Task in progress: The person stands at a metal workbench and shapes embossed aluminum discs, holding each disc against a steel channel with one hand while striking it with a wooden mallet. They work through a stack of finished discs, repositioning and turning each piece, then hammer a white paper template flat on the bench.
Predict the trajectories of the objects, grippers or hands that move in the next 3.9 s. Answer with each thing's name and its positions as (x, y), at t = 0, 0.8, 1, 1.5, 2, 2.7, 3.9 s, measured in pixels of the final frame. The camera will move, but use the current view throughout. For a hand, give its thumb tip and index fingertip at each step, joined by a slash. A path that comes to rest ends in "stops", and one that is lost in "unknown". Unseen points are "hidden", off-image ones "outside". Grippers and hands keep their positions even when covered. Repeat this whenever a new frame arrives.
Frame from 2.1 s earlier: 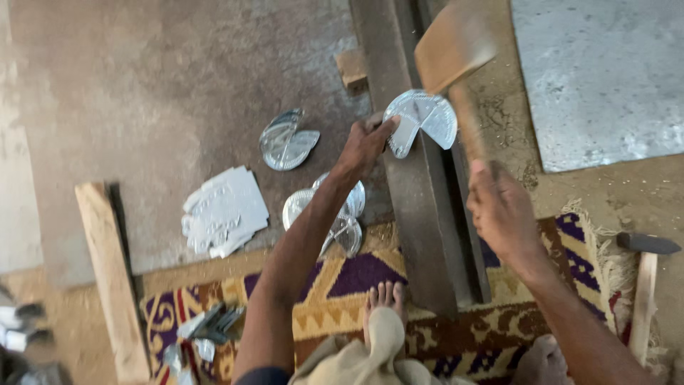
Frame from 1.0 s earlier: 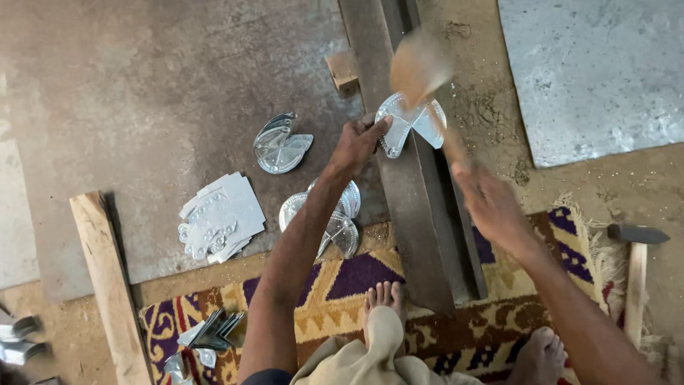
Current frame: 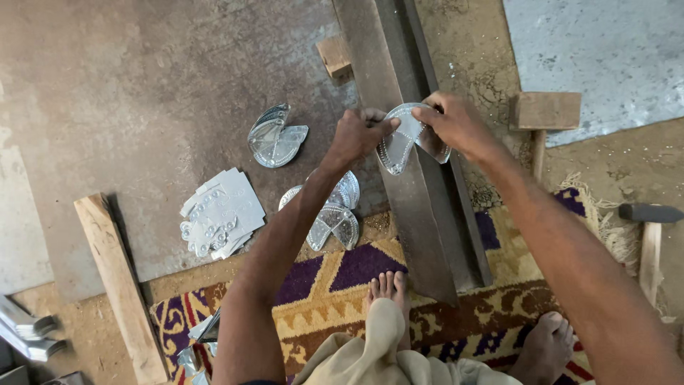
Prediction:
wooden mallet: (543, 124) (543, 124) (543, 124) (542, 124) (466, 69) (476, 118) (601, 103)
notched embossed aluminum disc: (413, 134) (413, 144) (411, 141) (403, 123) (406, 124) (405, 124) (401, 98)
left hand: (395, 122)/(387, 122) (397, 131)/(393, 134) (398, 130)/(392, 134) (391, 111)/(383, 115) (393, 112)/(385, 112) (391, 114)/(380, 118) (393, 106)/(387, 116)
right hand: (417, 111)/(422, 117) (423, 122)/(423, 128) (499, 138)/(519, 140) (532, 158)/(525, 183) (487, 159)/(479, 187) (481, 196)/(485, 228) (519, 177)/(490, 196)

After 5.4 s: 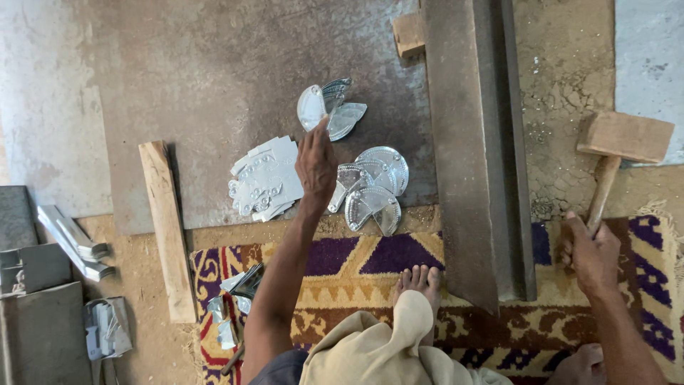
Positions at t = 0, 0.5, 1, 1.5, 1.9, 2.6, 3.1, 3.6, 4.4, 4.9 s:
notched embossed aluminum disc: (318, 108) (334, 121) (334, 121) (334, 121) (334, 121) (346, 110) stops
notched embossed aluminum disc: (373, 209) (373, 209) (373, 209) (373, 209) (373, 209) (373, 209) (373, 209) (378, 211) (384, 200) (492, 96)
left hand: (330, 136)/(325, 117) (350, 179)/(333, 158) (362, 211)/(351, 183) (369, 216)/(350, 193) (329, 144)/(283, 124) (340, 105)/(318, 90) (367, 222)/(360, 192) (369, 224)/(357, 179) (372, 202)/(369, 185) (471, 88)/(463, 71)
right hand: (570, 216)/(571, 229) (568, 219)/(568, 236) (568, 220)/(568, 232) (567, 219)/(566, 234) (567, 217)/(569, 231) (569, 223)/(572, 235) (568, 224)/(569, 236) (568, 221)/(567, 231) (568, 219)/(570, 230) (584, 211)/(579, 228)

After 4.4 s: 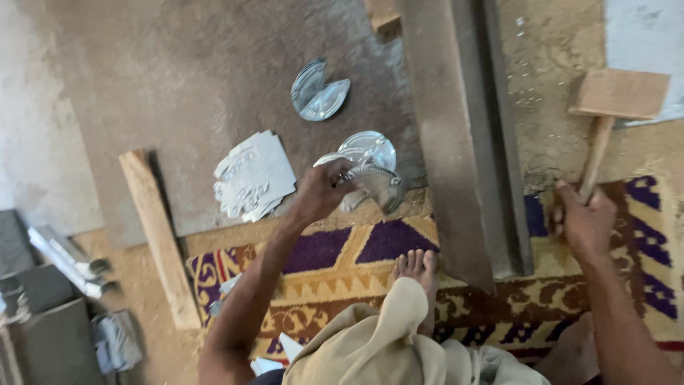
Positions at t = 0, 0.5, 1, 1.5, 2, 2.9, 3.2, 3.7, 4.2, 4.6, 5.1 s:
wooden mallet: (612, 111) (616, 110) (582, 76) (528, 66) outside outside (561, 28) outside outside (673, 7) (642, 63)
notched embossed aluminum disc: (370, 185) (470, 64) (464, 66) (457, 65) (464, 66) (462, 63) (460, 64) (462, 63) (463, 62) (463, 79) (467, 86)
left hand: (360, 187)/(355, 170) (448, 58)/(439, 40) (432, 71)/(440, 73) (434, 72)/(439, 75) (432, 74)/(438, 75) (433, 74)/(439, 79) (435, 66)/(439, 72) (435, 69)/(440, 78) (437, 73)/(442, 76) (436, 89)/(442, 93) (441, 70)/(438, 75)
right hand: (561, 185)/(564, 196) (577, 175)/(572, 193) (561, 170)/(546, 192) (535, 165)/(533, 176) (654, 166)/(609, 177) (597, 155)/(565, 166) (547, 148)/(546, 182) outside/(630, 175) (601, 135)/(579, 159) (580, 162)/(561, 168) (626, 142)/(597, 175)

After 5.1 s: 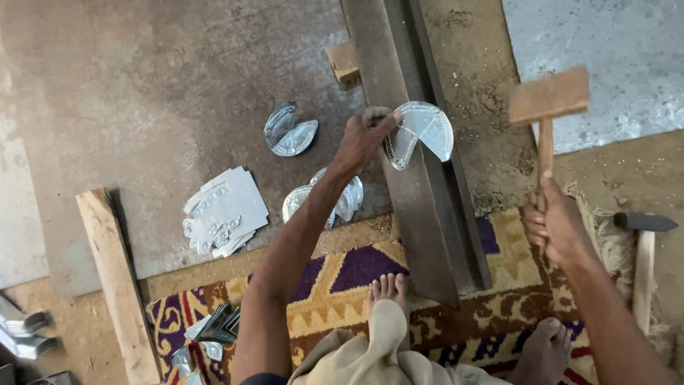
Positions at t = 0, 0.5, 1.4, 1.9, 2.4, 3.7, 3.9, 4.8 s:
wooden mallet: (547, 113) (548, 133) (548, 133) (546, 139) (442, 101) (525, 122) (523, 128) (599, 94)
notched embossed aluminum disc: (418, 130) (417, 144) (411, 145) (408, 135) (409, 140) (432, 150) (396, 105) (410, 101)
left hand: (396, 117)/(394, 121) (401, 134)/(392, 139) (399, 136)/(394, 142) (397, 120)/(388, 127) (396, 124)/(385, 130) (405, 154)/(432, 137) (403, 117)/(377, 109) (399, 111)/(396, 123)
right hand: (547, 174)/(529, 202) (433, 125)/(436, 127) (508, 138)/(530, 140) (534, 186)/(531, 194) (477, 168)/(469, 201) (511, 203)/(502, 220) (507, 210)/(498, 229) (535, 175)/(510, 191)

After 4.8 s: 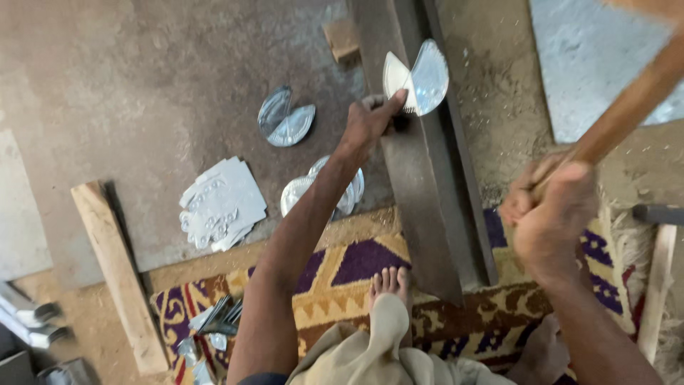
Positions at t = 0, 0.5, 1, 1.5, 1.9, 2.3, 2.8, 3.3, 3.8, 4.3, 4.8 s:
wooden mallet: (641, 80) (524, 111) (531, 133) (530, 136) (532, 136) (532, 134) (526, 111) (447, 88) (502, 63) (464, 36) (568, 45)
notched embossed aluminum disc: (416, 82) (415, 105) (295, 132) (286, 128) stops
notched embossed aluminum disc: (299, 196) (299, 196) (299, 196) (299, 196) (305, 203) (390, 95) (419, 94) (413, 96) (419, 93) stops
left hand: (404, 93)/(401, 106) (398, 103)/(400, 100) (274, 127)/(290, 126) (298, 174)/(279, 167) (305, 209)/(286, 189) (359, 113)/(345, 100) (392, 98)/(399, 100) (394, 96)/(401, 103) (394, 97)/(400, 104) (391, 95)/(396, 97) (394, 99)/(402, 105)
right hand: (555, 171)/(526, 186) (514, 185)/(510, 211) (503, 202)/(509, 218) (503, 203)/(509, 219) (502, 203)/(506, 217) (504, 202)/(507, 216) (508, 194)/(508, 211) (479, 179)/(476, 196) (515, 180)/(498, 206) (490, 155)/(486, 181) (525, 174)/(507, 191)

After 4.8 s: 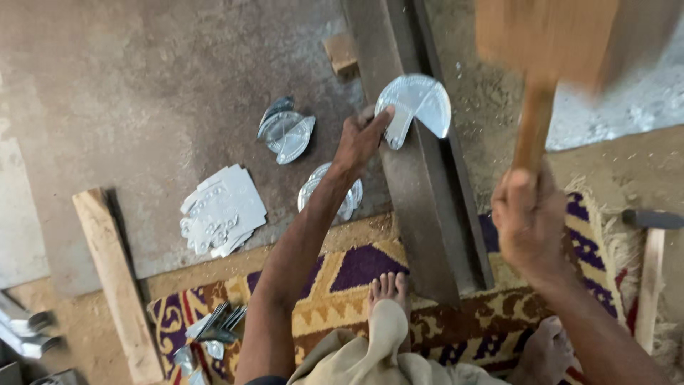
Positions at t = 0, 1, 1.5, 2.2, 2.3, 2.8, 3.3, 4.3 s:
wooden mallet: (550, 59) (655, 209) (552, 133) (552, 132) (552, 132) (552, 132) (549, 140) (482, 101)
notched embossed aluminum disc: (414, 106) (414, 113) (418, 115) (416, 139) (416, 142) (415, 137) (407, 120) (408, 118)
left hand: (390, 110)/(397, 115) (391, 119)/(395, 125) (397, 102)/(395, 104) (403, 127)/(394, 129) (404, 131)/(397, 134) (402, 126)/(398, 133) (396, 108)/(390, 112) (394, 102)/(389, 106)
right hand: (515, 178)/(500, 196) (621, 191)/(600, 229) (544, 179)/(536, 199) (421, 111)/(420, 123) (422, 118)/(422, 131) (459, 116)/(465, 115) (545, 195)/(544, 201) (483, 186)/(493, 217)

